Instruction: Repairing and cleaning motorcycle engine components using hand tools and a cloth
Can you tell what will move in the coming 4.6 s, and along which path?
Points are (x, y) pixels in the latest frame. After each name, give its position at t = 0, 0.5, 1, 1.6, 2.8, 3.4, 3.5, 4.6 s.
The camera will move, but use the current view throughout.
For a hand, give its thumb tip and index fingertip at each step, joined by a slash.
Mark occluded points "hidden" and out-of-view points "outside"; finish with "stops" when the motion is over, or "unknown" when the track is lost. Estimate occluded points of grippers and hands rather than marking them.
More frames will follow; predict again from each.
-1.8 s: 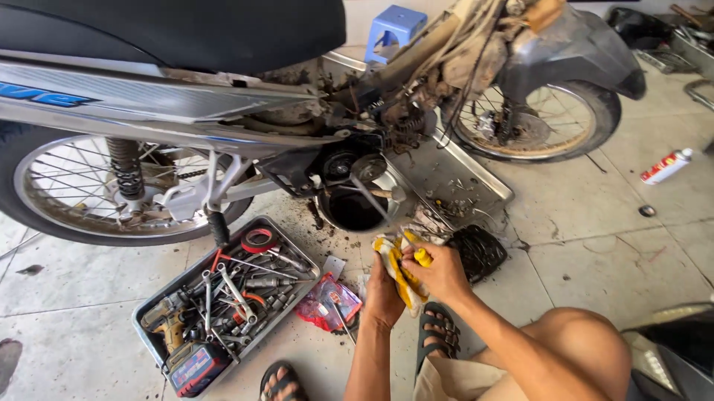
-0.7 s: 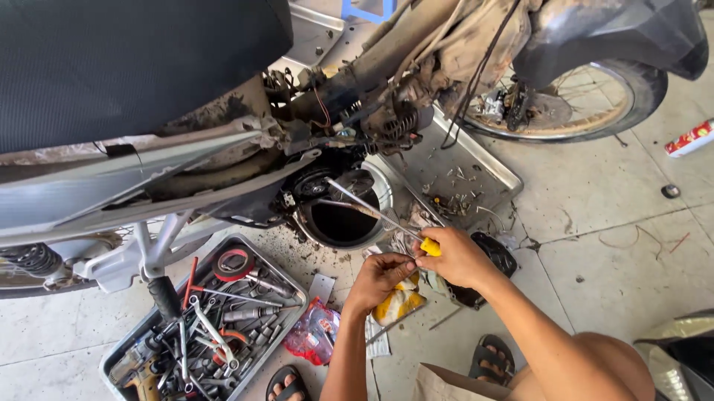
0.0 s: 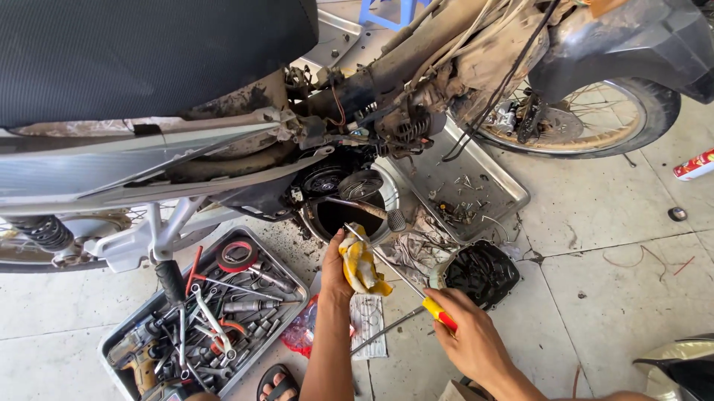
yellow and red handled screwdriver: (417, 291) (413, 311) (415, 316) (407, 278) (399, 270) (402, 278) stops
yellow and white cloth: (363, 267) (364, 273) (368, 272) (374, 229) (373, 230) (387, 278) (391, 274) (391, 269)
left hand: (339, 233)/(355, 235) (338, 239)/(349, 233) (344, 238)/(358, 233) (363, 193)/(375, 199) (360, 195)/(369, 197) (389, 235)/(396, 247) (390, 232)/(398, 243) (384, 225)/(394, 238)
right hand: (438, 327)/(427, 290) (436, 351)/(427, 319) (430, 349)/(420, 317) (408, 302)/(411, 283) (399, 292)/(408, 273) (410, 288)/(403, 280) (401, 314)/(413, 282) (435, 298)/(417, 304)

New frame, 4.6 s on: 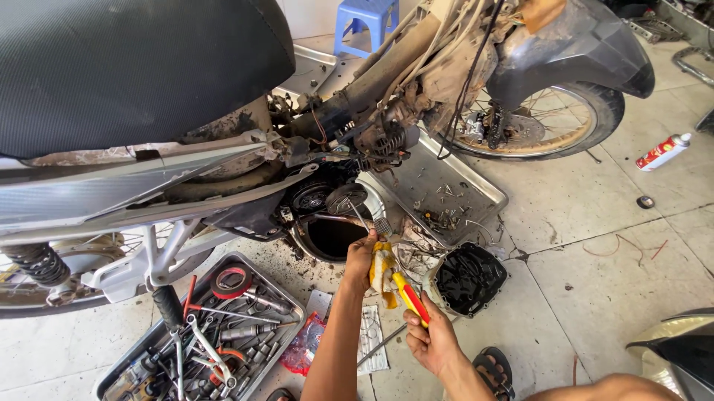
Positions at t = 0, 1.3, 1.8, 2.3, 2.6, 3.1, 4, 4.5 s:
right hand: (424, 293)/(409, 301) (408, 287)/(402, 280) (408, 283)/(398, 282) (409, 284)/(396, 280) (397, 296)/(403, 270) (401, 291)/(403, 272) (413, 279)/(404, 285) (414, 279)/(401, 291)

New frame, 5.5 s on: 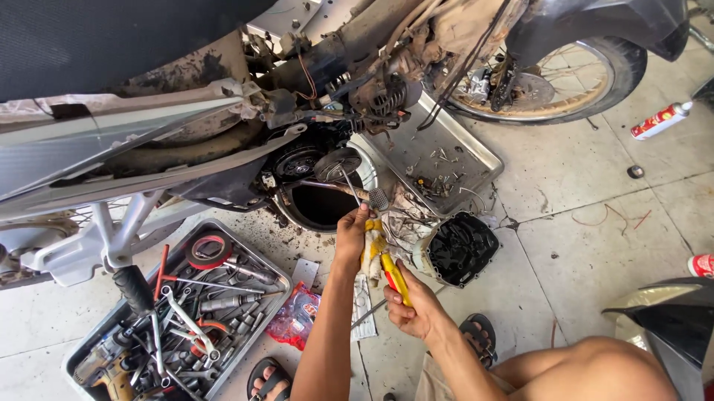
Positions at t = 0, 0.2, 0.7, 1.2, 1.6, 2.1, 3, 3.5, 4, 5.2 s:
yellow and white cloth: (373, 247) (373, 247) (372, 247) (375, 246) (376, 245) (377, 245) (377, 243) (372, 243) (382, 276) (398, 278)
left hand: (363, 207)/(373, 221) (360, 207)/(371, 218) (361, 206)/(372, 217) (362, 205)/(374, 217) (361, 205)/(373, 215) (363, 203)/(374, 215) (362, 203)/(374, 214) (360, 203)/(371, 214) (396, 258)/(396, 257) (411, 254)/(404, 253)
right hand: (402, 262)/(388, 274) (398, 265)/(391, 273) (400, 266)/(393, 267) (408, 266)/(392, 276) (393, 272)/(392, 256) (379, 295)/(403, 269) (389, 292)/(394, 272) (378, 296)/(393, 279) (386, 298)/(391, 285) (405, 275)/(406, 264)

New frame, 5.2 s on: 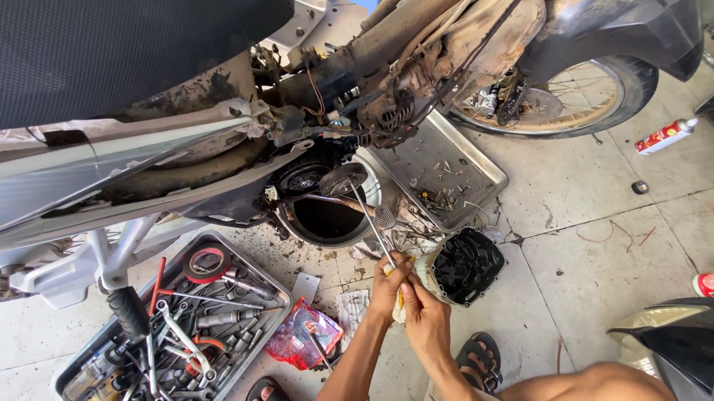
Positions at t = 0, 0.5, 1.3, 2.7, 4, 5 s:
yellow and red handled screwdriver: (389, 257) (392, 257) (467, 245) (407, 270) (444, 256) (397, 288)
yellow and white cloth: (397, 292) (399, 301) (421, 295) (425, 267) (410, 303) (332, 273)
left hand: (411, 267)/(403, 266) (406, 258)/(405, 259) (430, 275)/(426, 252) (411, 269)/(416, 251) (411, 270)/(415, 264) (324, 228)/(332, 220)
right hand: (405, 290)/(406, 278) (414, 279)/(406, 287) (432, 292)/(445, 281) (421, 299)/(428, 289) (418, 292)/(425, 287) (407, 317)/(414, 296)

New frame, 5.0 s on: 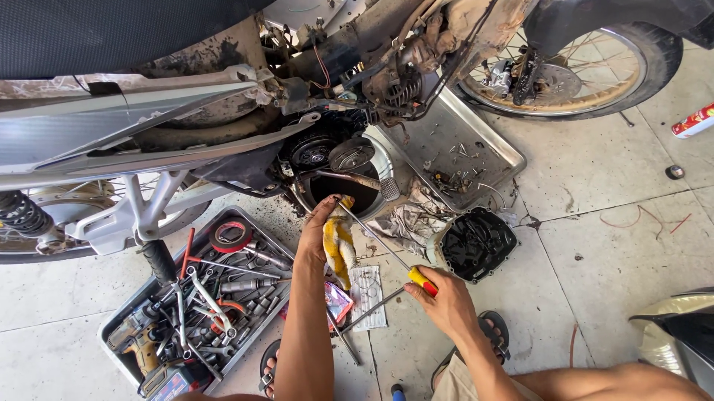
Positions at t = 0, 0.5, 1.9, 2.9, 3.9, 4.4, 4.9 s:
yellow and red handled screwdriver: (399, 261) (394, 254) (388, 247) (381, 251) stops
yellow and white cloth: (338, 246) (352, 226) (363, 223) (368, 256) stops
left hand: (331, 203)/(338, 196) (337, 189)/(342, 184) (351, 190)/(346, 178) (363, 208)/(373, 218) stops
right hand: (407, 288)/(416, 270) (407, 292)/(414, 269) (396, 279)/(398, 257) (395, 283)/(392, 268) (387, 281)/(397, 255) (381, 277)/(393, 253) (387, 274)/(392, 257)

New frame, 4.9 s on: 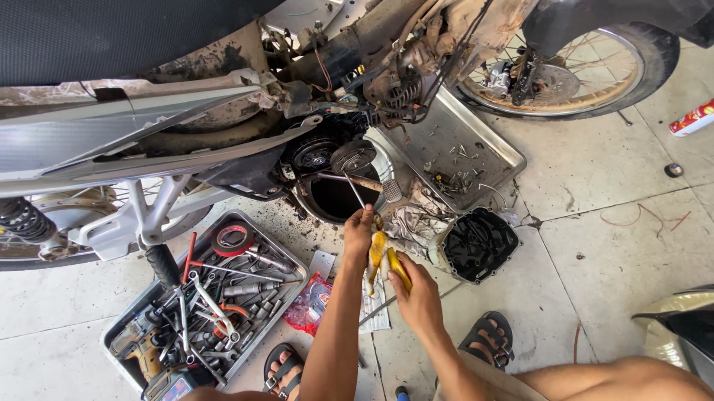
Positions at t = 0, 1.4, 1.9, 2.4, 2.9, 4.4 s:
right hand: (393, 272)/(398, 256) (402, 260)/(389, 272) (396, 263)/(388, 263) (390, 272)/(391, 257) (393, 272)/(397, 253) (396, 267)/(385, 271)

